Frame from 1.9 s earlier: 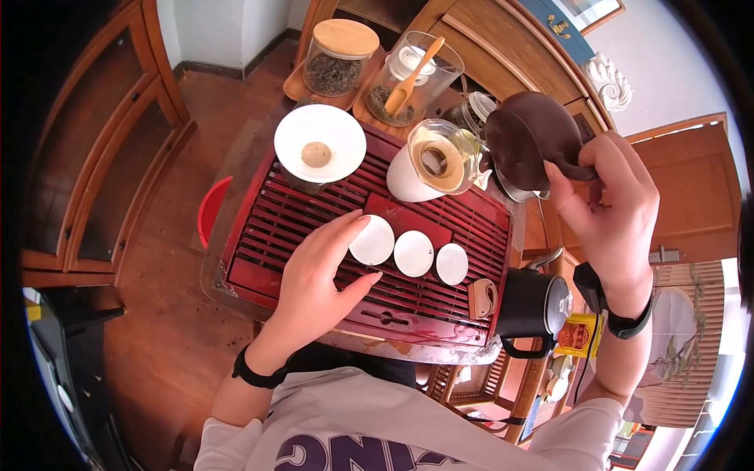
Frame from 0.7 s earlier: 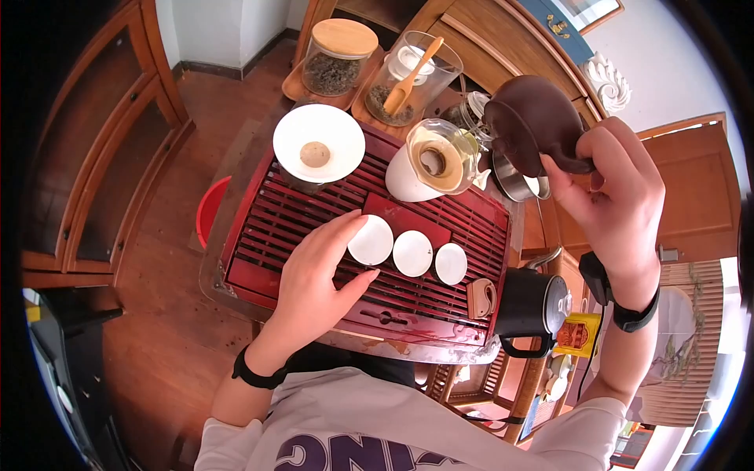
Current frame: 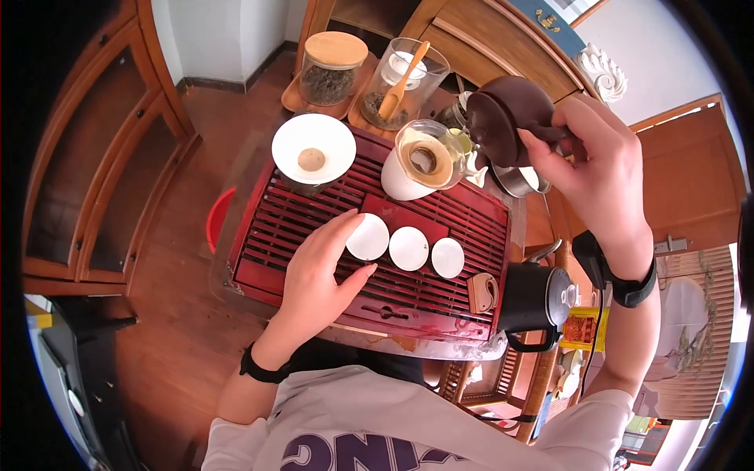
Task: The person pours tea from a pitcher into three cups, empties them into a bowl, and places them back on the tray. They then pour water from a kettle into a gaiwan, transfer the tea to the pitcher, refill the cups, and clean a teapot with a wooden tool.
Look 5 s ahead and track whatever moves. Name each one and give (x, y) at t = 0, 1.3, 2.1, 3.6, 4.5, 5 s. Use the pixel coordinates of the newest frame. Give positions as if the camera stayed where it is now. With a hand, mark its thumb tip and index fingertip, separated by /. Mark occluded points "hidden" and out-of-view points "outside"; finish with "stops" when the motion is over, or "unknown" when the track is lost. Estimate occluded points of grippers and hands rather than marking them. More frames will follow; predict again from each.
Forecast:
brown clay teapot: (511, 121) (510, 135) (508, 130) (516, 160) (516, 153) (514, 146)
white pitcher with glass strainer: (421, 161) (431, 162) (431, 167) (429, 166) (433, 173) (430, 172)
left hand: (364, 266)/(362, 215) (433, 191)/(409, 128) (435, 201)/(408, 133) (432, 201)/(405, 131) (437, 207)/(414, 144) (432, 207)/(408, 140)
right hand: (528, 137)/(558, 132) (521, 105)/(534, 126) (510, 122)/(541, 122) (521, 144)/(541, 149) (512, 149)/(543, 146) (509, 152)/(542, 141)

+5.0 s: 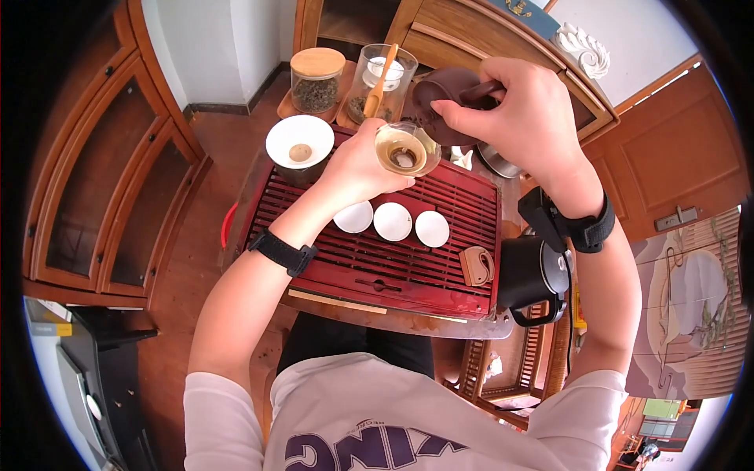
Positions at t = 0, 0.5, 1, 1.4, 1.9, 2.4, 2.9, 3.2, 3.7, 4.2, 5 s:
brown clay teapot: (452, 106) (449, 106) (447, 106) (446, 116) (446, 104) (434, 106) (435, 120) (453, 112) (450, 107) (470, 96) (495, 60)
right hand: (446, 111)/(480, 99) (448, 120)/(477, 99) (450, 131)/(475, 108) (452, 152)/(483, 127) (450, 135)/(481, 115) (439, 140)/(468, 120) (441, 152)/(469, 133) (459, 139)/(489, 122) (453, 134)/(482, 115) (478, 124)/(512, 102) (505, 96)/(559, 83)

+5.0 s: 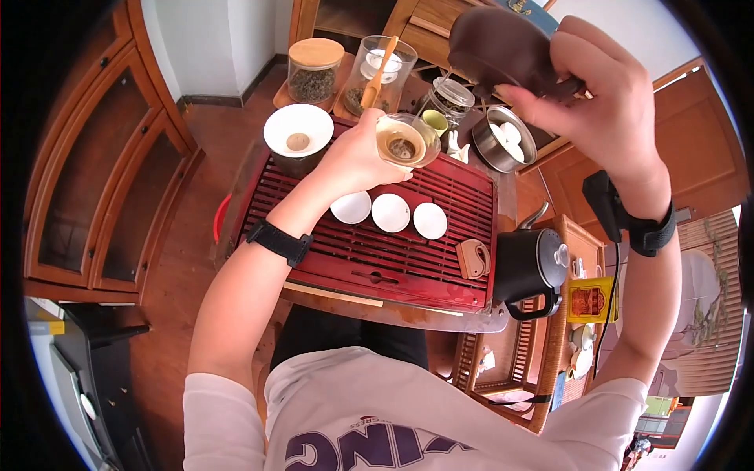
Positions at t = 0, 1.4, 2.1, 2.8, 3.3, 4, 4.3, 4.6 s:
brown clay teapot: (503, 53) (438, 114) (474, 99) (485, 98) (470, 130) (476, 179) (476, 185) (477, 188)
left hand: (403, 176)/(386, 123) (404, 176)/(385, 120) (403, 174)/(386, 122) (404, 175)/(386, 123) (404, 175)/(386, 120) (408, 177)/(392, 124) (411, 178)/(394, 99) (416, 174)/(395, 99)
right hand: (512, 89)/(566, 79) (452, 148)/(481, 130) (475, 136)/(519, 133) (482, 138)/(526, 140) (485, 127)/(505, 150) (493, 177)/(491, 203) (489, 191)/(478, 202) (487, 202)/(483, 203)

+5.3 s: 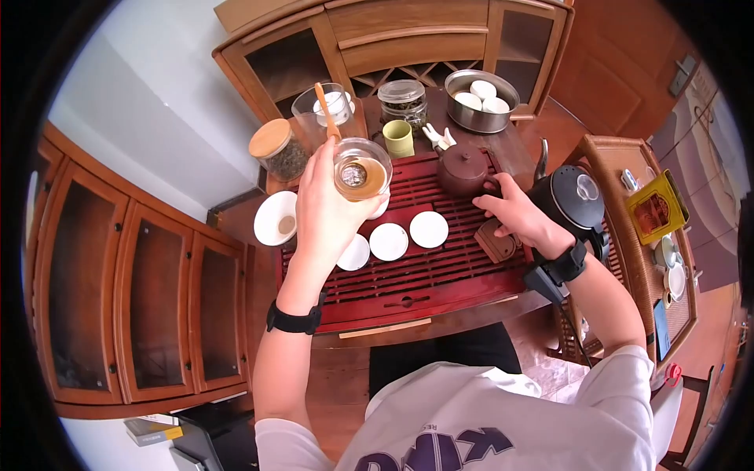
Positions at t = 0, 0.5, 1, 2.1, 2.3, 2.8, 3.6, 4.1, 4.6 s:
left hand: (380, 197)/(332, 140) (388, 193)/(336, 147) (383, 196)/(328, 153) (384, 190)/(322, 134) (384, 188)/(322, 131) (384, 203)/(329, 149) (370, 287)/(305, 235) (378, 272)/(313, 237) (373, 263)/(324, 235)
right hand: (473, 201)/(484, 185) (475, 201)/(483, 187) (479, 198)/(486, 183) (486, 258)/(493, 226) (474, 253)/(479, 212) (381, 189)/(365, 128) (361, 220)/(332, 162) (356, 217)/(338, 160) (357, 211)/(337, 158)

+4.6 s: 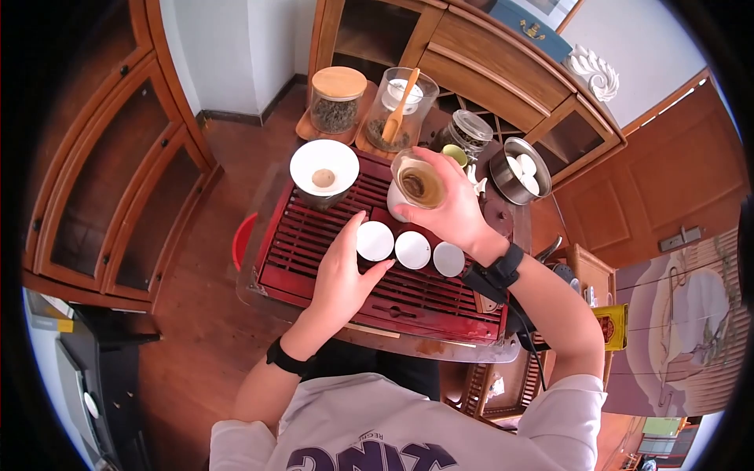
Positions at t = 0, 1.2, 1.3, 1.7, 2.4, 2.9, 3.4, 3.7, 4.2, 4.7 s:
white pitcher with glass strainer: (416, 185) (422, 217) (422, 220) (420, 233) (445, 241) (481, 250) (512, 260) (482, 251) (428, 244) (487, 260)
right hand: (402, 208)/(416, 150) (445, 254)/(407, 173) (443, 256)/(403, 180) (446, 268)/(397, 201) (472, 275)/(426, 209) (486, 280)/(467, 222) (521, 287)/(498, 231) (494, 281)/(468, 221) (448, 273)/(407, 214) (497, 288)/(472, 232)

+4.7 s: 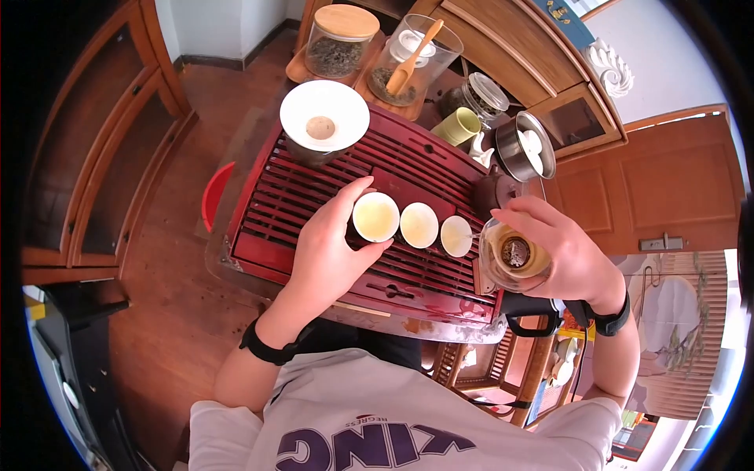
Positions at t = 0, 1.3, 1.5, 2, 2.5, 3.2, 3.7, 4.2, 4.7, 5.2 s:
white pitcher with glass strainer: (515, 252) (483, 239) (505, 244) (522, 256) (514, 206) (441, 134) stops
right hand: (513, 279)/(498, 216) (485, 265)/(465, 200) (498, 267)/(489, 208) (518, 275)/(509, 221) (503, 230)/(512, 156) (427, 153)/(452, 91) (476, 196)/(525, 121) (451, 286)/(497, 251) (433, 252)/(478, 213) (428, 251)/(465, 216)

